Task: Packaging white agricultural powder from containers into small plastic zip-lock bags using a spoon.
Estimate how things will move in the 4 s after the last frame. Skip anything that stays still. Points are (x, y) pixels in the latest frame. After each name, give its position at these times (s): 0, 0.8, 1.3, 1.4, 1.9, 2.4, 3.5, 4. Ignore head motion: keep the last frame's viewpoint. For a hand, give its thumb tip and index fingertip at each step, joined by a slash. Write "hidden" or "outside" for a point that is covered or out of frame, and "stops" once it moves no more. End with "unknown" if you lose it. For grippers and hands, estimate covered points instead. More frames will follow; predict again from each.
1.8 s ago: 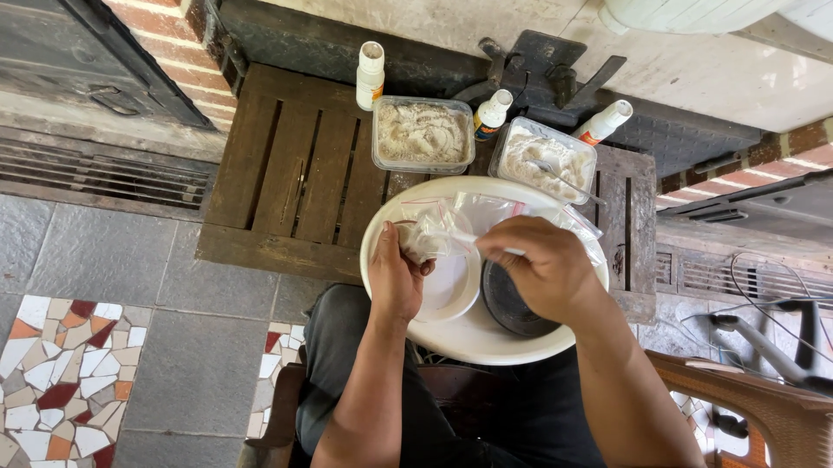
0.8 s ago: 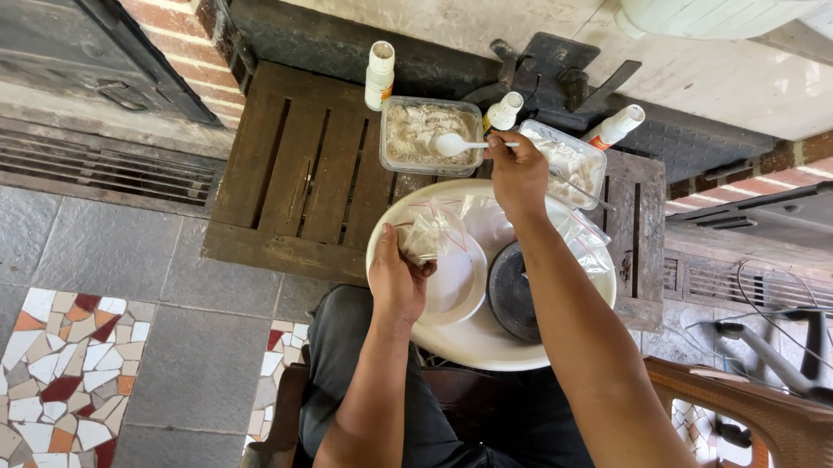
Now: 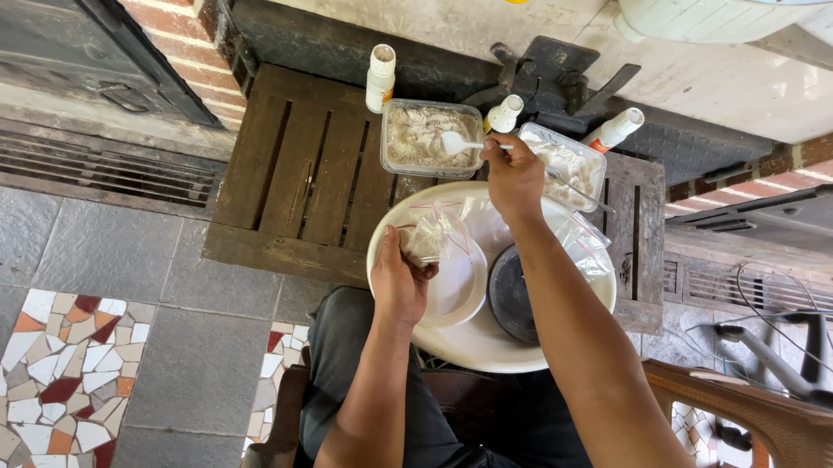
white plastic spoon: (469, 144) (469, 146) (484, 146) (491, 150) (521, 222) (520, 227) (501, 243) (478, 145)
right hand: (491, 144)/(486, 141) (498, 142)/(492, 139) (520, 141)/(511, 140) (528, 145)/(521, 144) (578, 222)/(570, 222) (564, 225)/(555, 224) (547, 246)/(529, 241) (513, 138)/(508, 137)

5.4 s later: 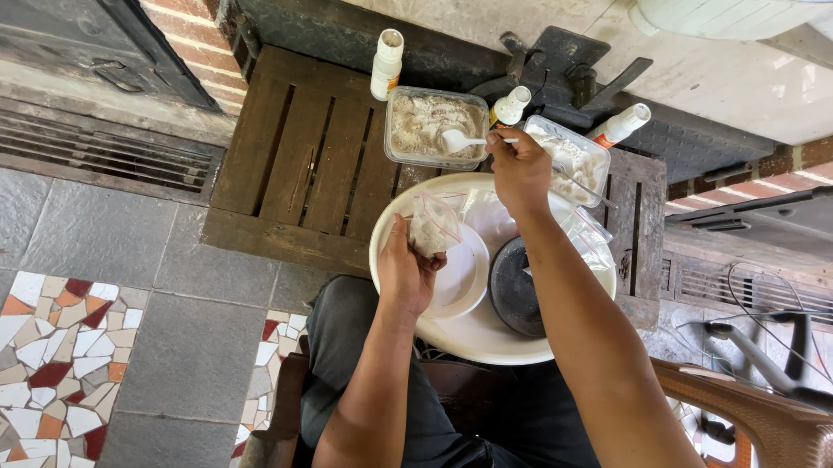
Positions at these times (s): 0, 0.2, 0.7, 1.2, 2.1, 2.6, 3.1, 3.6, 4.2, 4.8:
white plastic spoon: (470, 140) (469, 142) (486, 139) (525, 220) (515, 168) (470, 144) (468, 141) (470, 143) (469, 142) (516, 170)
right hand: (494, 139)/(490, 137) (493, 140)/(489, 138) (516, 135)/(513, 135) (582, 220)/(570, 219) (556, 171)/(549, 168) (500, 140)/(498, 135) (496, 138)/(492, 135) (495, 140)/(492, 138) (493, 137)/(492, 135) (562, 164)/(554, 165)

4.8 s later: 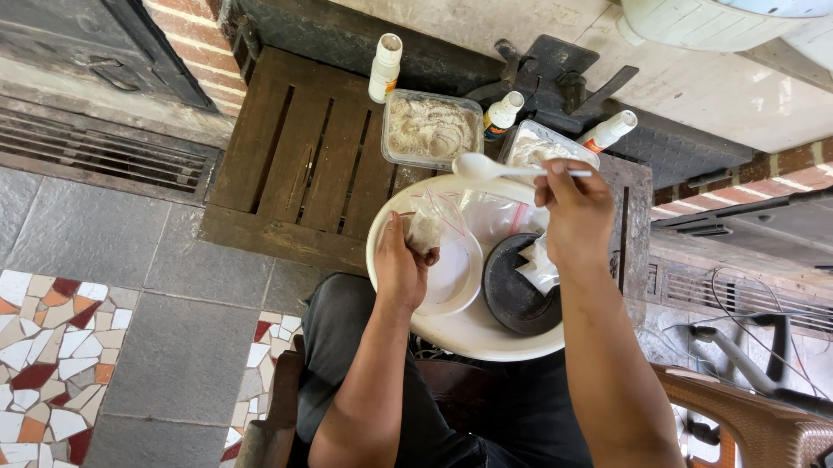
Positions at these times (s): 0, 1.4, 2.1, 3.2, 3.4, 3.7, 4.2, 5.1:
white plastic spoon: (510, 170) (454, 142) (469, 144) (473, 145) (484, 147) (519, 191) (518, 207) (471, 142)
right hand: (555, 165)/(547, 166) (482, 140)/(479, 135) (491, 145)/(487, 141) (498, 141)/(495, 139) (512, 142)/(509, 140) (565, 189)/(561, 188) (559, 209)/(552, 205) (505, 139)/(501, 136)

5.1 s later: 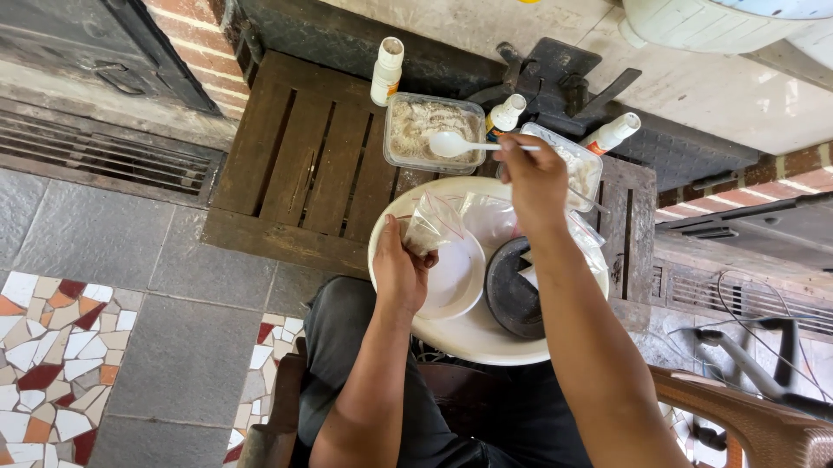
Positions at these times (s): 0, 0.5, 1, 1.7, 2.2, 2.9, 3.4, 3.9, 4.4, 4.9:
white plastic spoon: (472, 146) (458, 146) (468, 142) (469, 141) (466, 143) (468, 144) (504, 160) (519, 211) (491, 229) (513, 160)
right hand: (506, 143)/(503, 139) (484, 142)/(482, 138) (492, 140)/(488, 136) (495, 138)/(491, 135) (486, 142)/(483, 138) (492, 141)/(489, 137) (542, 161)/(536, 158) (564, 213)/(556, 208) (507, 232)/(503, 227) (551, 169)/(546, 160)

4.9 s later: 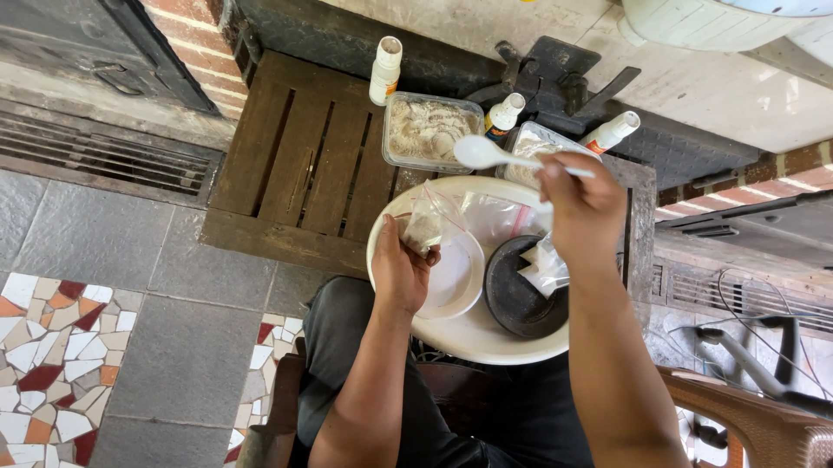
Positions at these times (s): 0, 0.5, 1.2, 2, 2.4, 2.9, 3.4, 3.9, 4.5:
white plastic spoon: (510, 159) (461, 151) stops
left hand: (384, 215)/(419, 220) (387, 215)/(421, 219) (404, 221)/(433, 228) (379, 220)/(409, 215) (362, 221)/(388, 212) (364, 220)/(393, 213) (393, 223)/(399, 224) (440, 233)/(443, 229) (440, 237)/(444, 232)
right hand: (549, 168)/(543, 158) (486, 171)/(508, 128) (455, 235)/(462, 245) (482, 247)/(483, 259) (468, 254)/(470, 259) (442, 220)/(448, 227) (452, 233)/(449, 214) (471, 254)/(472, 250) (538, 204)/(532, 204)

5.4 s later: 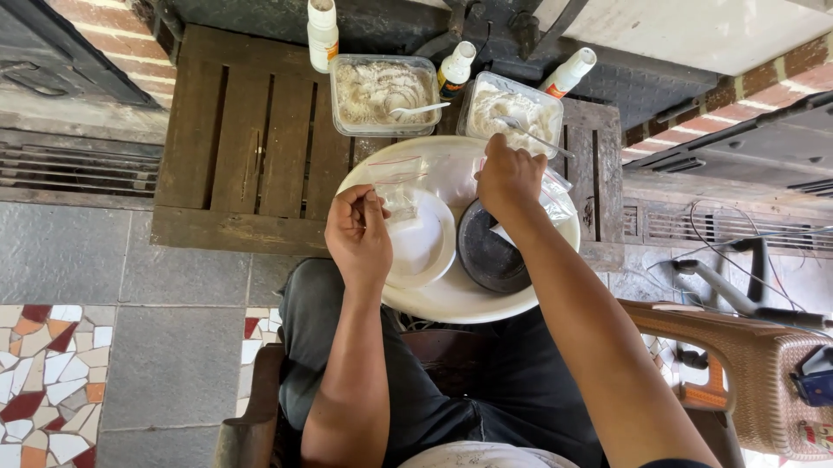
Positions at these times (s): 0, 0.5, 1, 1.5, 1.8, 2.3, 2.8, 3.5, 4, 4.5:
empty zip-lock bag: (458, 175) (458, 175) (463, 172) (474, 171) (511, 180) (530, 343) (546, 426) (544, 442) (520, 403) (552, 361)
left hand: (367, 196)/(370, 188) (373, 196)/(377, 189) (378, 197)/(382, 190) (380, 197)/(384, 191) (405, 206)/(411, 197) (545, 365)/(529, 276) (554, 416)/(539, 349) outside/(538, 372) (530, 396)/(499, 390) (523, 383)/(524, 388)
right hand: (485, 175)/(491, 160) (495, 158)/(494, 157) (491, 150)/(485, 155) (500, 154)/(496, 152) (533, 163)/(532, 159) (530, 299)/(535, 272) (542, 355)/(549, 334) (544, 366)/(543, 341) (521, 362)/(517, 352) (505, 358)/(514, 355)

